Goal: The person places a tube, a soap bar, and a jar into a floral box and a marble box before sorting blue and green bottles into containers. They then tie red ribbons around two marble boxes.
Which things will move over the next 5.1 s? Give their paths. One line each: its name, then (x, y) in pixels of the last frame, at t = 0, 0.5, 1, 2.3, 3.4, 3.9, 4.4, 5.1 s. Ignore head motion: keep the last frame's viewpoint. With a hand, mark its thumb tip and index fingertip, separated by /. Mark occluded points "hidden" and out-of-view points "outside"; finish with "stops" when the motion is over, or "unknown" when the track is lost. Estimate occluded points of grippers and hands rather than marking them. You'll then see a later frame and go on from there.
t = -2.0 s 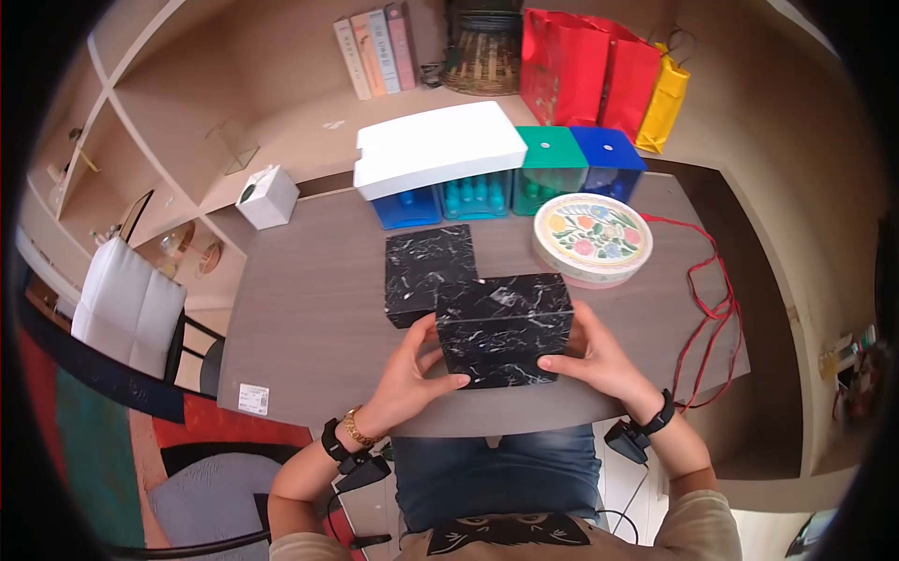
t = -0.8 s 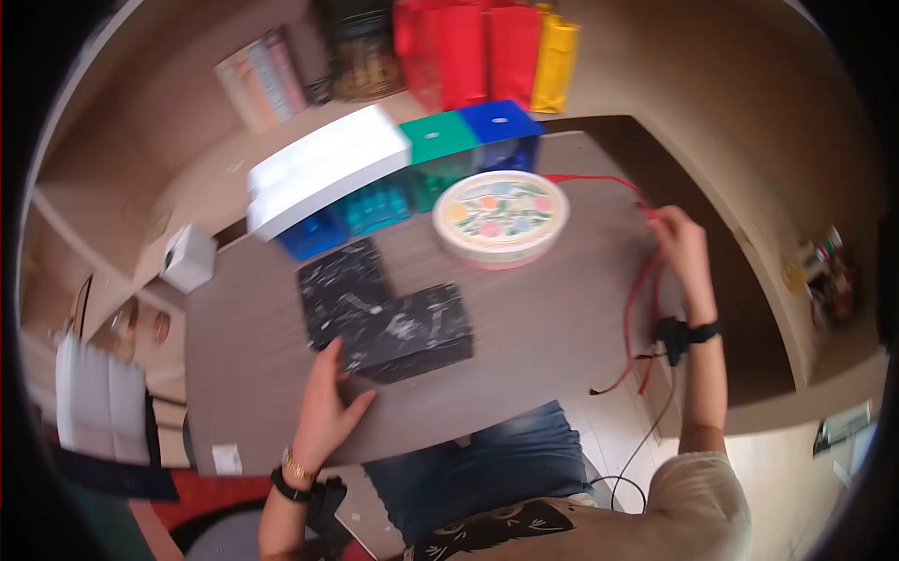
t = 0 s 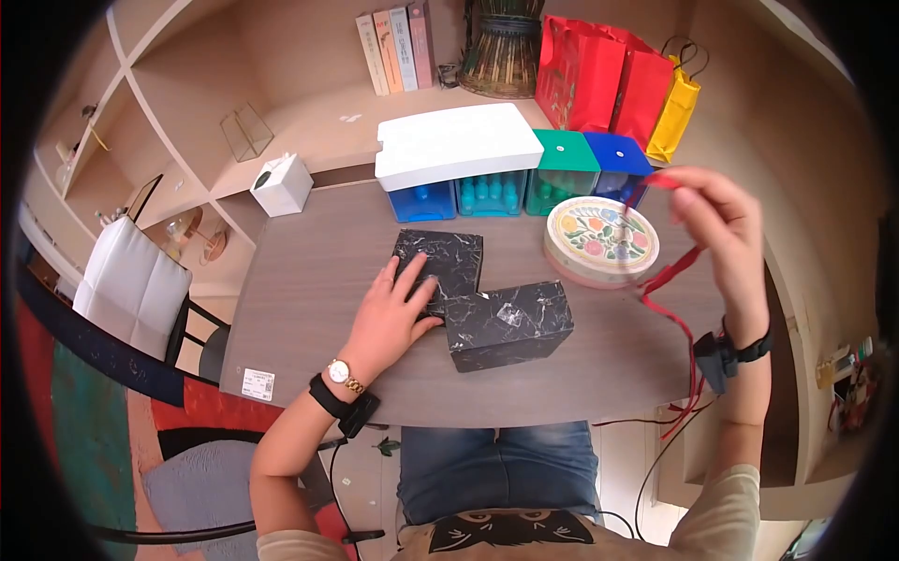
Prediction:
black marble box: (438, 269) (392, 266) stops
red ribbon: (674, 264) (482, 234) (530, 372) (468, 373) (504, 214) (477, 220) (496, 225) (489, 284)
left hand: (435, 319)/(432, 278) (399, 296)/(392, 258) (429, 343)/(434, 316) (315, 272)/(309, 276) (512, 175)/(507, 182) (486, 145)/(480, 158) (440, 151)/(441, 160) (312, 246)/(326, 257)
right hand: (680, 196)/(663, 178) (507, 235)/(485, 214) (586, 367)/(563, 339) (649, 247)/(650, 251) (524, 170)/(501, 146) (490, 207)/(501, 197) (524, 169)/(518, 176) (641, 223)/(628, 229)

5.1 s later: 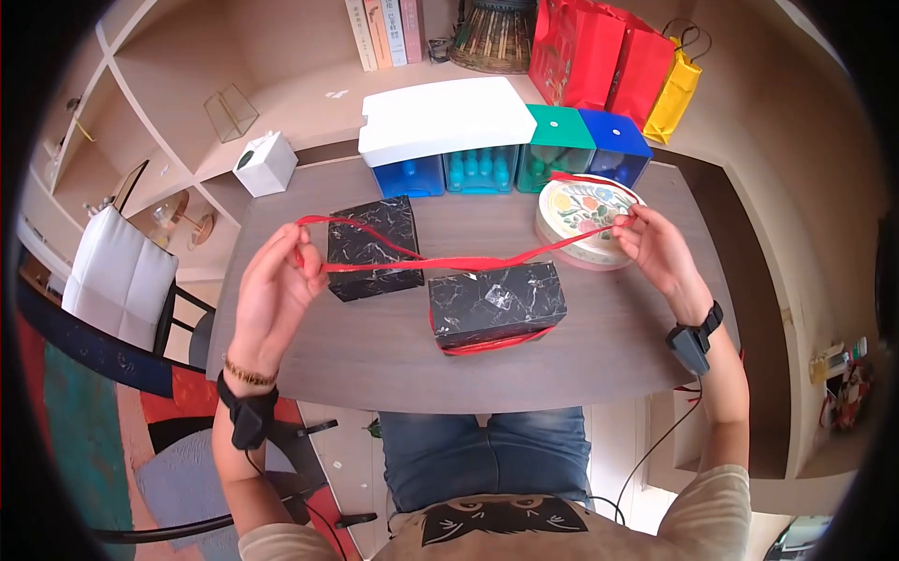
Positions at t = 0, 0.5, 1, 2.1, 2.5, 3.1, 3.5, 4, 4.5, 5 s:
black marble box: (496, 303) (496, 303) (496, 303) (486, 276) (496, 269) (529, 304) (545, 300) stops
red ribbon: (478, 264) (474, 268) (504, 292) (489, 292) (487, 275) (527, 285) (526, 266) (540, 297) (557, 300) (557, 289)
left hand: (289, 226)/(304, 237) (290, 251)/(302, 258) (465, 505)/(485, 480) (483, 291)/(467, 219) (495, 252)/(462, 213) (516, 298)/(513, 269) (518, 318)/(507, 313) (528, 74)/(474, 163) outside/(473, 16) (775, 68)/(745, 70)
right hand: (638, 204)/(625, 209) (642, 199)/(631, 198) (549, 252)/(537, 234) (539, 294)/(519, 279) (546, 365)/(551, 371) (603, 339)/(608, 352) (661, 235)/(661, 275) (707, 179)/(706, 221) (683, 185)/(665, 175) (560, 238)/(539, 195)

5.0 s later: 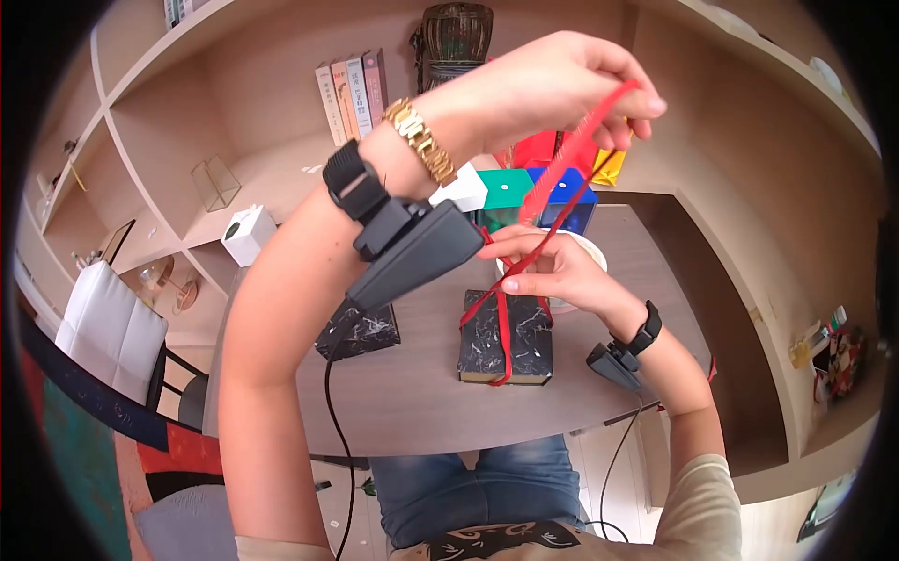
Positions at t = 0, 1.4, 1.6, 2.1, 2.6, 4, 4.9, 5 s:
black marble box: (506, 338) (475, 338) (478, 348) (482, 351) (476, 342) (472, 355) (478, 360) (478, 361)
red ribbon: (503, 325) (456, 343) (466, 347) (472, 354) (457, 344) (462, 356) (471, 361) (470, 361)
left hand: (657, 108)/(639, 116) (445, 388)/(481, 305) (446, 391)/(490, 320) (473, 400)/(489, 321) (470, 390)/(476, 313) (429, 431)/(422, 380) (358, 361)/(356, 367) (356, 354)/(354, 358)
right hand: (506, 286)/(487, 254) (688, 271)/(691, 275) (678, 267)/(677, 268) (610, 318)/(603, 294) (529, 386)/(529, 375) (504, 332)/(513, 344) (507, 331)/(518, 351) (508, 335)/(523, 352)

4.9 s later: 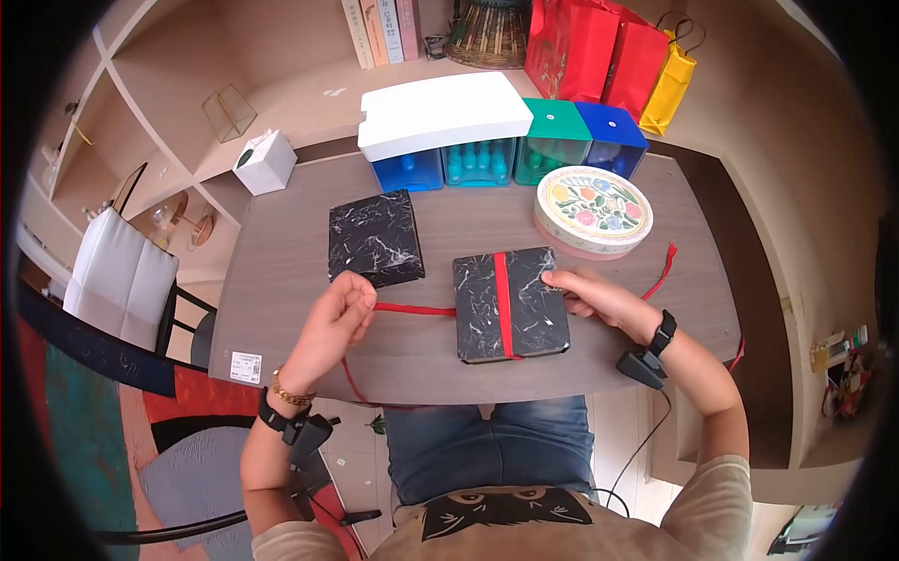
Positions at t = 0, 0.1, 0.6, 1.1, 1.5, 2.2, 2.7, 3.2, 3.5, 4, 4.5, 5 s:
black marble box: (510, 304) (509, 305) (513, 312) (513, 312) (513, 312) (525, 302) (505, 304) (501, 283) (507, 258) (507, 246) (512, 243) (526, 275)
red ribbon: (503, 304) (503, 305) (504, 316) (514, 337) (515, 318) (505, 307) (480, 312) (485, 293) (494, 266) (499, 258) (500, 255) (514, 289)
left hand: (375, 298)/(372, 304) (373, 289)/(371, 294) (268, 81)/(338, 55) outside (484, 55)/(491, 81) (502, 374)/(521, 268) (478, 360)/(509, 276) (482, 334)/(499, 241) (490, 307)/(501, 211) (489, 294)/(501, 199) (490, 288)/(506, 195) (501, 324)/(528, 239)
right hand: (544, 274)/(552, 298) (544, 279)/(556, 299) (686, 186)/(658, 177) (635, 92)/(636, 111) (657, 127)/(654, 143) (579, 317)/(577, 292) (588, 298)/(593, 294) (597, 302)/(597, 282) (537, 342)/(536, 291) (512, 331)/(513, 320) (505, 322)/(506, 326) (579, 295)/(582, 280)

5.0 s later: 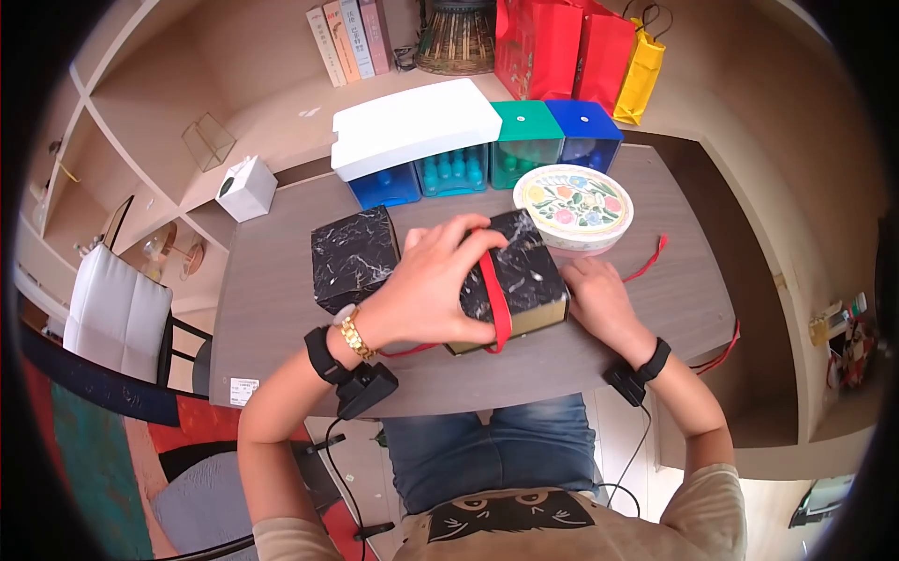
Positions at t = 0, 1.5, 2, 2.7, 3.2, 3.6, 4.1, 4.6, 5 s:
black marble box: (503, 282) (514, 314) (514, 314) (514, 314) (514, 314) (519, 315) (481, 294) (475, 302) (497, 305)
red ribbon: (496, 295) (533, 314) (535, 319) (525, 310) (516, 322) (591, 325) (551, 337) (562, 306) (502, 310)
left hand: (483, 331)/(502, 245) (396, 324)/(398, 320) (286, 276)/(282, 272) (254, 285)/(258, 286) (436, 230)/(467, 195) (531, 364)/(581, 284) (496, 329)/(517, 228) (494, 348)/(528, 258) (542, 214)/(540, 169)
right hand: (564, 294)/(565, 279) (605, 276)/(591, 271) (630, 265)/(617, 262) (633, 294)/(630, 291) (643, 327)/(624, 328) (649, 398)/(634, 394) (686, 400)/(682, 404) (748, 292)/(745, 301) (693, 75)/(655, 74)

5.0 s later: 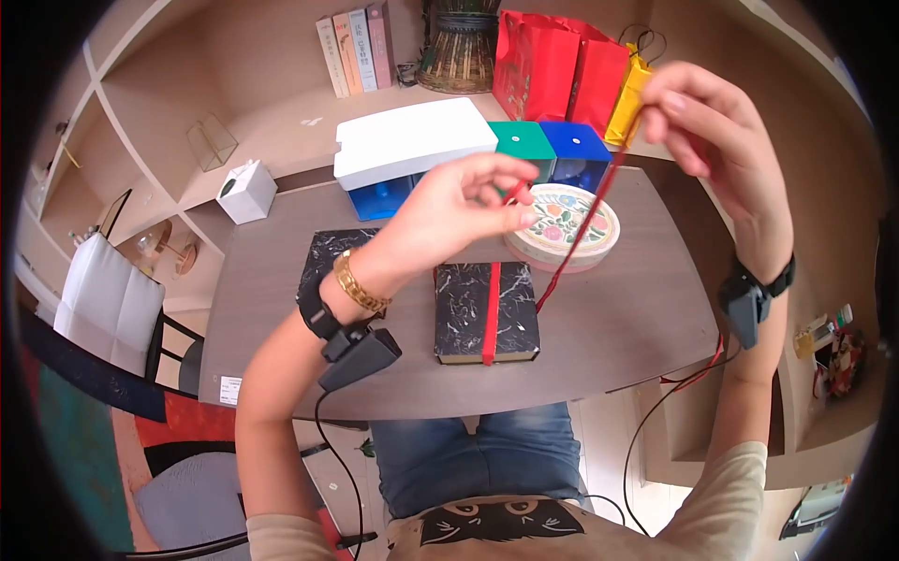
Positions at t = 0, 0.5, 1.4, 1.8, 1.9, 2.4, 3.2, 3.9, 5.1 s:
red ribbon: (493, 310) (488, 310) (517, 299) (526, 257) (519, 267) (472, 226) (488, 299) (491, 303) (490, 309)
left hand: (532, 225)/(532, 185) (481, 84)/(479, 68) (549, 49)/outside (539, 136)/(554, 111) (519, 192)/(539, 180) (410, 237)/(410, 229) (425, 307)/(427, 283) (441, 287)/(432, 285) (492, 313)/(462, 307)
right hand: (670, 100)/(636, 100) (553, 48)/(515, 53) (498, 179)/(462, 187) (547, 222)/(529, 235) (550, 231)/(535, 233) (556, 240)/(518, 199) (559, 319)/(535, 272) (537, 298)/(542, 287) (499, 310)/(488, 296)

